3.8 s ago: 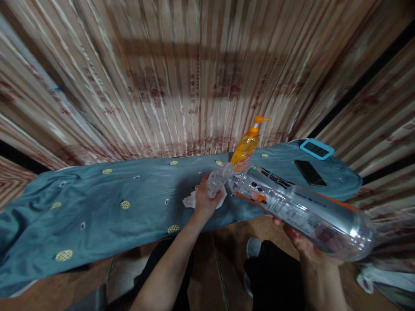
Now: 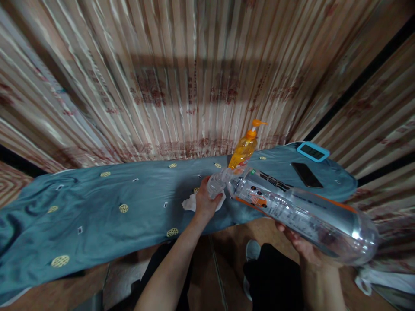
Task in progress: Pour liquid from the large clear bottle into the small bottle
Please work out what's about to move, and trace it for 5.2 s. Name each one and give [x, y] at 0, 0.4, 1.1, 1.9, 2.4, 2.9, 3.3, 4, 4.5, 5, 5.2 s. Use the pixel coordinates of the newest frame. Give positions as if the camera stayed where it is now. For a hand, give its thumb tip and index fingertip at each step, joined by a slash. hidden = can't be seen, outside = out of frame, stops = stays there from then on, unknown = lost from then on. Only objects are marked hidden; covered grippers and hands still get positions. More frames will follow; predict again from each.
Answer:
large clear bottle with orange label: [306, 219] [306, 219] [305, 217] [305, 215] [295, 210] [279, 195] [288, 196] [291, 198] [303, 204] [307, 208] [308, 208]
left hand: [220, 194]/[212, 178] [220, 194]/[213, 178] [219, 194]/[213, 178] [219, 193]/[213, 178] [222, 197]/[219, 184] [217, 192]/[212, 177] [219, 192]/[213, 177] [219, 192]/[214, 176] [220, 192]/[216, 177] [220, 193]/[213, 175] [224, 195]/[211, 173]
right hand: [337, 214]/[292, 195] [343, 223]/[292, 194] unknown

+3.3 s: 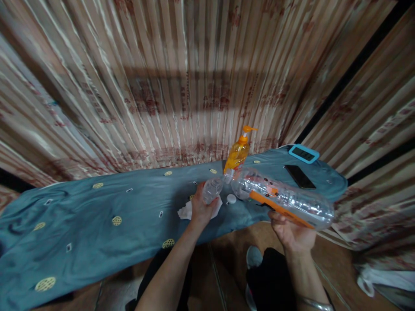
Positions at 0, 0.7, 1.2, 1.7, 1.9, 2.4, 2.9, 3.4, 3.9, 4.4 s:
large clear bottle with orange label: [283, 200] [285, 201] [297, 206] [300, 210] stops
left hand: [215, 198]/[209, 183] [216, 198]/[210, 183] [216, 199]/[212, 183] [217, 199]/[209, 182] [221, 201]/[207, 179] [220, 199]/[207, 178] [219, 199]/[216, 181] stops
right hand: [312, 209]/[293, 195] [325, 215]/[294, 193] [335, 217]/[302, 198] [345, 222]/[307, 202] [349, 224]/[309, 204] [345, 219]/[308, 200] [343, 220]/[307, 193] [343, 219]/[310, 199] [348, 221]/[310, 206] [345, 218]/[310, 193]

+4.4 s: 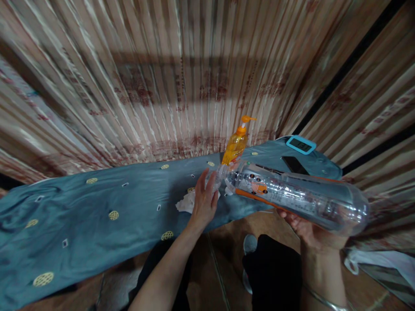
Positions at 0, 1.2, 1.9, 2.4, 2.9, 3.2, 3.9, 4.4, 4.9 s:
left hand: [217, 190]/[215, 173] [216, 190]/[214, 173] [216, 190]/[215, 173] [216, 190]/[215, 173] [216, 190]/[215, 173] [217, 190]/[214, 172] [216, 190]/[214, 173] [216, 189]/[206, 171] [216, 189]/[204, 170]
right hand: [342, 206]/[307, 182] [337, 208]/[296, 191] [339, 211]/[301, 194] [334, 211]/[299, 198] stops

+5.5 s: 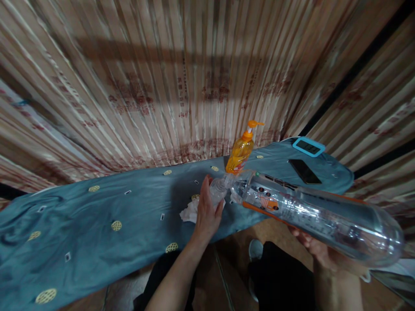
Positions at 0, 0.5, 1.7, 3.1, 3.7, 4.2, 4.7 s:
right hand: [362, 235]/[315, 211] [358, 233]/[310, 211] [359, 234]/[315, 221] [360, 234]/[315, 214] [368, 236]/[313, 206] [364, 236]/[318, 212] [366, 237]/[316, 212]

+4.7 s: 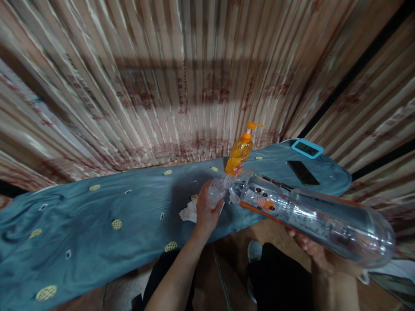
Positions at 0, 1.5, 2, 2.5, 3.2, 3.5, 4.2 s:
right hand: [359, 237]/[312, 213] [352, 235]/[308, 215] [351, 235]/[311, 215] [355, 237]/[310, 221] [357, 235]/[312, 213] [360, 232]/[317, 207] [357, 234]/[316, 208]

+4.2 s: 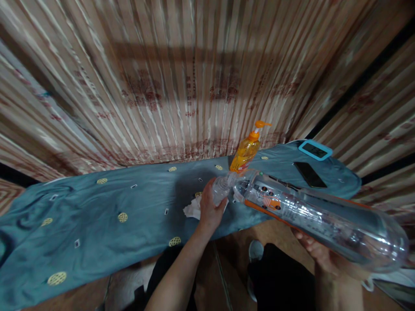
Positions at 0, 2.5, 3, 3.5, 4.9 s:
right hand: [367, 238]/[324, 210] [385, 246]/[340, 202] [382, 246]/[345, 201] [387, 240]/[336, 201] [376, 238]/[333, 211]

